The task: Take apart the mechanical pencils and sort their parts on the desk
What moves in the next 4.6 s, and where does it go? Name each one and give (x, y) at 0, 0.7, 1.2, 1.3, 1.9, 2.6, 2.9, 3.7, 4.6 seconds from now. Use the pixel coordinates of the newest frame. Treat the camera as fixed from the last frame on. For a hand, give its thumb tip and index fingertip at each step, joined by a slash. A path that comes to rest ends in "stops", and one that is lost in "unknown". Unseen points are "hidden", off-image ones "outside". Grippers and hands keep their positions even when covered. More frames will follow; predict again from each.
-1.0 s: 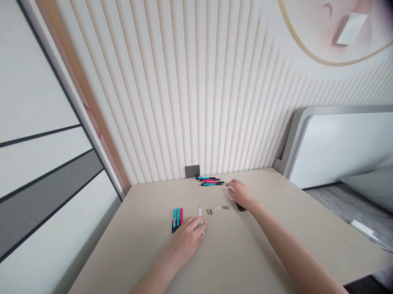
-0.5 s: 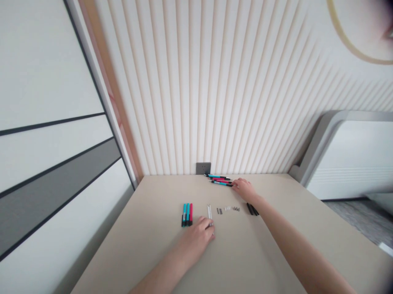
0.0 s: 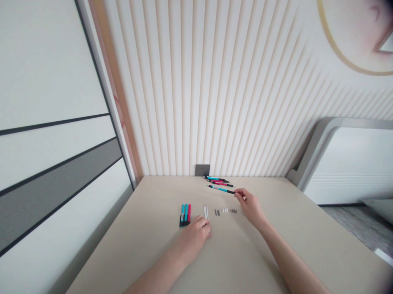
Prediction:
turquoise mechanical pencil (barrel): (221, 189) (210, 213) (212, 213) (212, 213) (212, 210) (213, 210) (212, 208) (210, 207) (211, 215)
black pencil grip: (232, 192) (221, 211) (225, 213) (226, 214) (224, 208) (224, 209) (224, 207) (221, 204) (224, 216)
left hand: (209, 234)/(211, 237) (203, 218)/(204, 214) (201, 215)/(203, 212) (202, 216)/(204, 213) (202, 214)/(202, 217) (201, 213)/(202, 214) (200, 212)/(201, 214) (198, 211)/(200, 212) (199, 217)/(201, 212)
right hand: (237, 194)/(235, 194) (228, 210)/(225, 211) (232, 206)/(233, 221) (232, 206)/(234, 221) (233, 206)/(229, 207) (229, 209)/(226, 210) (234, 205)/(230, 201) (243, 212)/(236, 204) (228, 214)/(231, 229)

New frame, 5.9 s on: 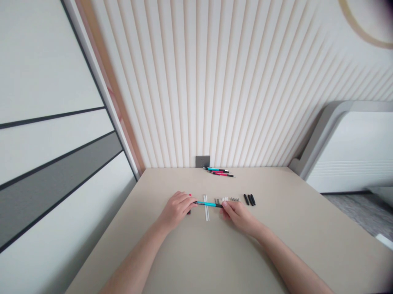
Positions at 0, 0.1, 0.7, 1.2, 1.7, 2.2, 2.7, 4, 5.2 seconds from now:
black pencil grip: (220, 206) (219, 206) (221, 204) (221, 204) (222, 201) (220, 203) (226, 207) (225, 213) (223, 218)
right hand: (223, 203)/(225, 218) (223, 203)/(225, 218) (222, 204)/(220, 204) (224, 203)/(222, 212) (223, 203)/(222, 204) (224, 203)/(221, 205) (221, 208)/(217, 206) (219, 218)/(216, 211) (215, 219)/(219, 225)

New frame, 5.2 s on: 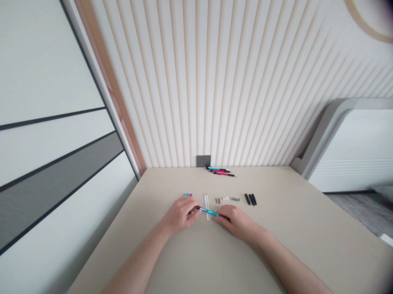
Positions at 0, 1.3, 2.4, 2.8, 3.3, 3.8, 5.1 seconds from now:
turquoise mechanical pencil (barrel): (208, 212) (171, 200) (175, 204) (177, 204) stops
black pencil grip: (224, 218) (231, 220) (234, 218) stops
left hand: (199, 211)/(200, 210) (166, 206)/(169, 205) (171, 212)/(177, 207) (173, 212)/(176, 211) stops
right hand: (216, 218)/(220, 225) (229, 212)/(226, 215) (231, 202)/(225, 203) (236, 192)/(232, 193) (232, 194)/(226, 187) stops

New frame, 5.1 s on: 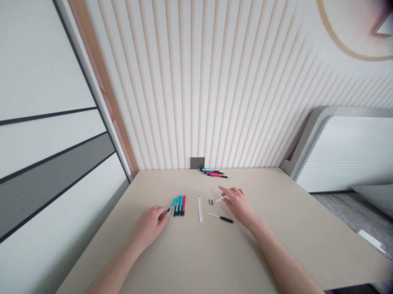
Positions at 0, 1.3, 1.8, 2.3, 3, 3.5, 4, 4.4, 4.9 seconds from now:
left hand: (168, 214)/(170, 213) (168, 214)/(170, 213) (168, 215)/(171, 213) (168, 215)/(170, 213) (169, 219)/(171, 216) (170, 210)/(172, 209) (170, 211)/(172, 212) (170, 212)/(172, 213) (177, 212)/(180, 213)
right hand: (226, 198)/(219, 188) (223, 195)/(218, 196) (226, 193)/(222, 193) (223, 196)/(220, 197) (225, 194)/(221, 192) (224, 196)/(220, 194) (223, 198)/(219, 197) (224, 198)/(220, 196) (222, 218)/(221, 220)

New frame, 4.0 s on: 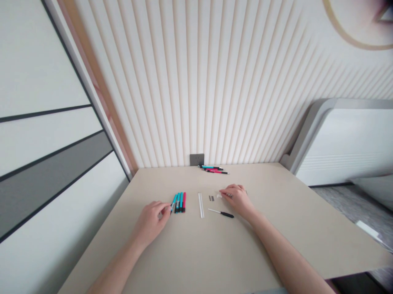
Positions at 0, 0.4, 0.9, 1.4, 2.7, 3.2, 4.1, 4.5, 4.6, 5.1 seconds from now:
black pencil grip: (227, 215) (227, 215) (224, 214) (206, 206) (193, 203) (193, 203) (196, 206) (203, 205) stops
thin white lead tube: (214, 211) (214, 211) (214, 211) (213, 196) (205, 218) (201, 209) (201, 199) stops
left hand: (170, 208)/(173, 209) (170, 209)/(172, 210) (178, 209)/(180, 209) (204, 213)/(207, 204) (193, 207)/(196, 200) (192, 207)/(196, 200) (194, 209)/(198, 204) (198, 210)/(200, 208) (200, 212)/(202, 210) (204, 215)/(204, 209)
right hand: (223, 193)/(219, 193) (224, 194)/(220, 192) (223, 214)/(222, 215) (210, 202)/(211, 204) (207, 211)/(202, 213) (205, 223)/(203, 221) (201, 215)/(197, 209) (209, 205)/(207, 204) (209, 205)/(206, 203) (207, 204)/(204, 201)

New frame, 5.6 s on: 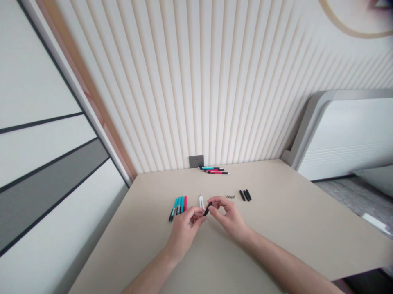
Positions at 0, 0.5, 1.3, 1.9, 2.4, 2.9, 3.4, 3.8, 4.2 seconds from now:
black pencil grip: (208, 209) (207, 209) (256, 182) (254, 193) (251, 195) stops
pink mechanical pencil: (217, 172) (217, 172) (217, 172) (217, 172) (217, 172) (217, 172) (206, 197) (208, 203) (208, 199)
left hand: (205, 218)/(205, 214) (203, 215)/(204, 213) (210, 205)/(212, 204) (209, 203)/(210, 204) (202, 200)/(205, 200) (183, 199)/(188, 196) (189, 202)/(192, 196) (191, 207)/(197, 205) (193, 205)/(196, 201)
right hand: (211, 208)/(208, 203) (210, 208)/(206, 204) (253, 183)/(250, 180) (253, 190)/(250, 187) (247, 182)/(242, 180) (231, 174)/(229, 175) (222, 198)/(219, 201) (226, 194)/(227, 207) (226, 194)/(227, 207)

